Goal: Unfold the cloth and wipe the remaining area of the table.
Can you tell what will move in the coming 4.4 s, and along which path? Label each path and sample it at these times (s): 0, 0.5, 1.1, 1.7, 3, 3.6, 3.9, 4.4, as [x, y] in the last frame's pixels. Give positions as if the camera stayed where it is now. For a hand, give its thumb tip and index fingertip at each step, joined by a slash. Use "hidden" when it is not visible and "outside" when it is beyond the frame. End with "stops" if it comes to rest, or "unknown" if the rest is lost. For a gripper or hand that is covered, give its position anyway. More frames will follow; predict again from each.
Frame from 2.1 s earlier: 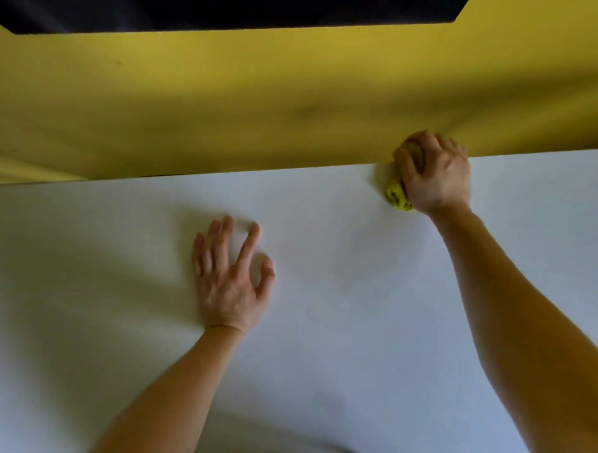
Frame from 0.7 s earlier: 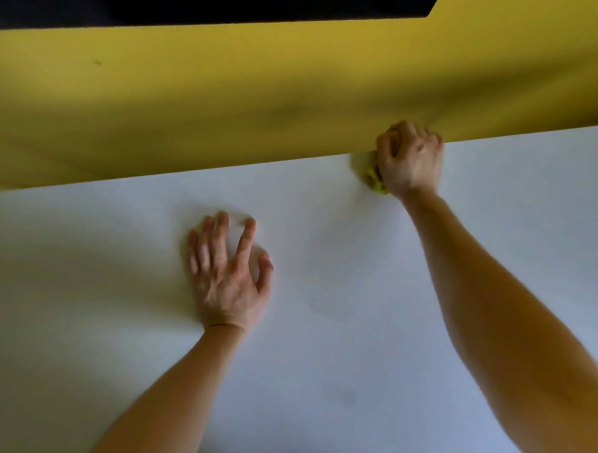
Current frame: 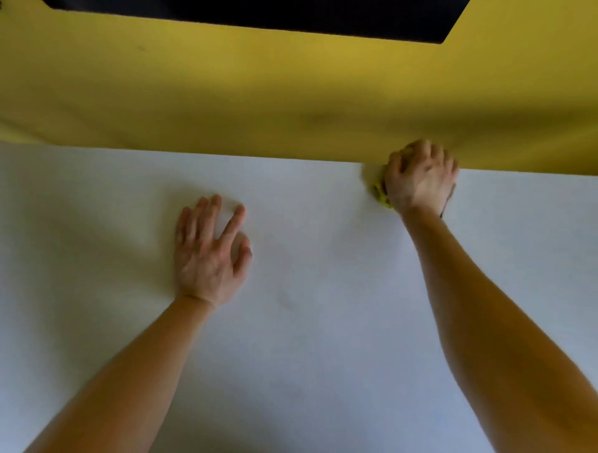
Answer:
yellow and gray cleaning cloth: [388, 187] [414, 188] [348, 189] [338, 190] [353, 193] [383, 196] [583, 200] [474, 199]
left hand: [241, 233]/[236, 202] [341, 240]/[322, 209] [354, 246]/[342, 211] [355, 245]/[342, 211] [358, 249]/[347, 213] [363, 251]/[351, 222] [482, 235]/[463, 207] [482, 239]/[462, 210]
right hand: [399, 156]/[406, 163] [417, 162]/[419, 159] [348, 158]/[355, 153] [339, 157]/[348, 153] [354, 165]/[363, 159] [388, 166]/[394, 160] [589, 172]/[587, 173] [474, 165]/[469, 162]

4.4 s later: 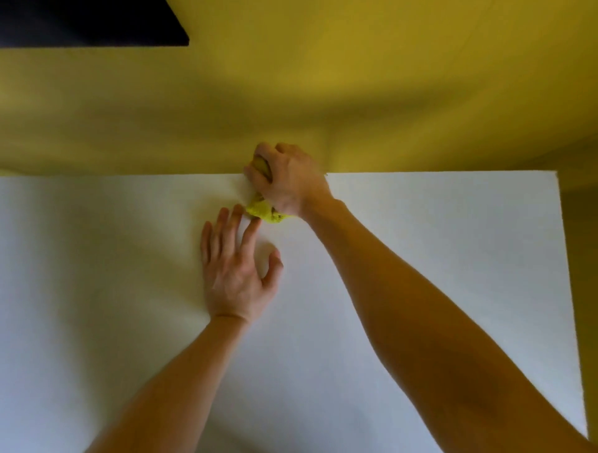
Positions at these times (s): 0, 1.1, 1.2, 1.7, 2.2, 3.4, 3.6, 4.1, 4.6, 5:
yellow and gray cleaning cloth: [267, 201] [287, 205] [278, 205] [305, 202] [468, 191] [522, 220] [535, 262] [541, 277] [487, 265] [415, 281]
left hand: [269, 244]/[248, 213] [269, 246]/[250, 213] [270, 246]/[250, 213] [270, 247]/[251, 212] [268, 245]/[249, 215] [412, 264]/[399, 226] [412, 263]/[400, 224] [409, 263]/[399, 227] [411, 264]/[401, 228] [335, 294]/[344, 277]
right hand: [249, 167]/[262, 161] [278, 165]/[292, 167] [263, 170]/[276, 166] [300, 162]/[313, 163] [485, 157]/[489, 162] [562, 196]/[559, 200] [544, 256]/[570, 239] [511, 290]/[539, 257] [453, 300]/[464, 257] [381, 328]/[398, 273]

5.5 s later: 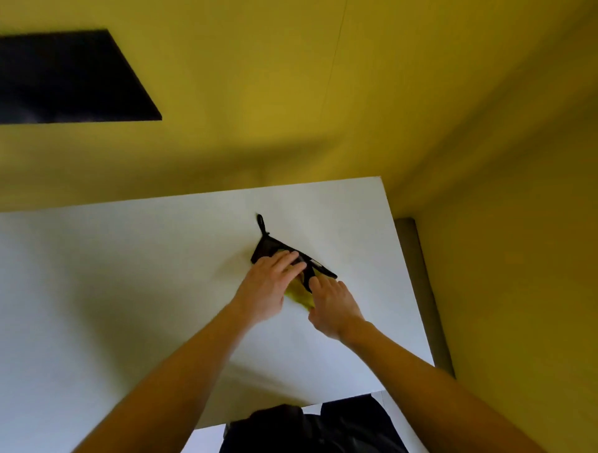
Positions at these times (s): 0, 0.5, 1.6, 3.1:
yellow and gray cleaning cloth: [299, 275] [305, 294] [326, 377] [210, 389]
left hand: [279, 291]/[301, 261] [289, 313]/[285, 299] [315, 361]/[278, 359] [149, 376]/[165, 376]
right hand: [311, 304]/[310, 288] [325, 310]/[337, 286] [355, 340]/[371, 334] [283, 351]/[257, 337]

